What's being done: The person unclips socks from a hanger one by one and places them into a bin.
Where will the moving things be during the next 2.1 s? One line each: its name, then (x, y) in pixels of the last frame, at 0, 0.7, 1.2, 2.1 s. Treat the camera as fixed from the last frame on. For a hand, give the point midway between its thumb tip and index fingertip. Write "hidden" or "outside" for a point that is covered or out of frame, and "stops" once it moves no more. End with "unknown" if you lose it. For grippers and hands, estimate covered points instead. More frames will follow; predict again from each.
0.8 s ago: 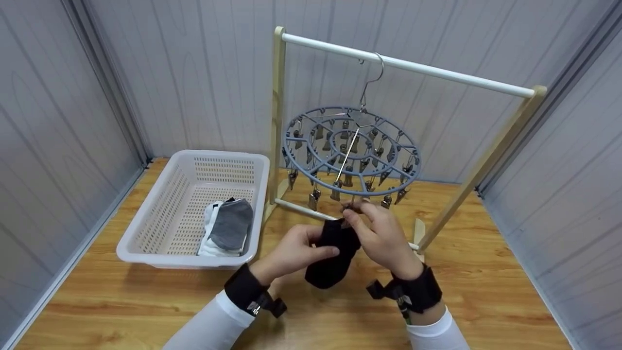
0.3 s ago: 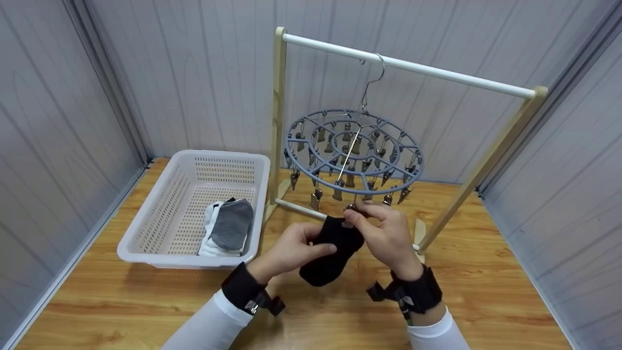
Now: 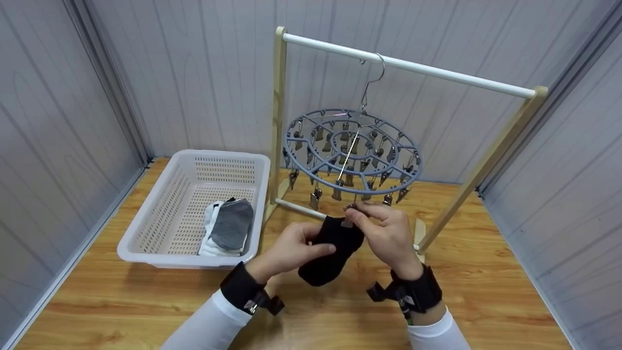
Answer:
black sock: (330, 253) (321, 255) (320, 253) (315, 249)
left hand: (330, 246) (320, 246) (318, 244) (312, 239)
right hand: (345, 209) (349, 205) (351, 202) (368, 190)

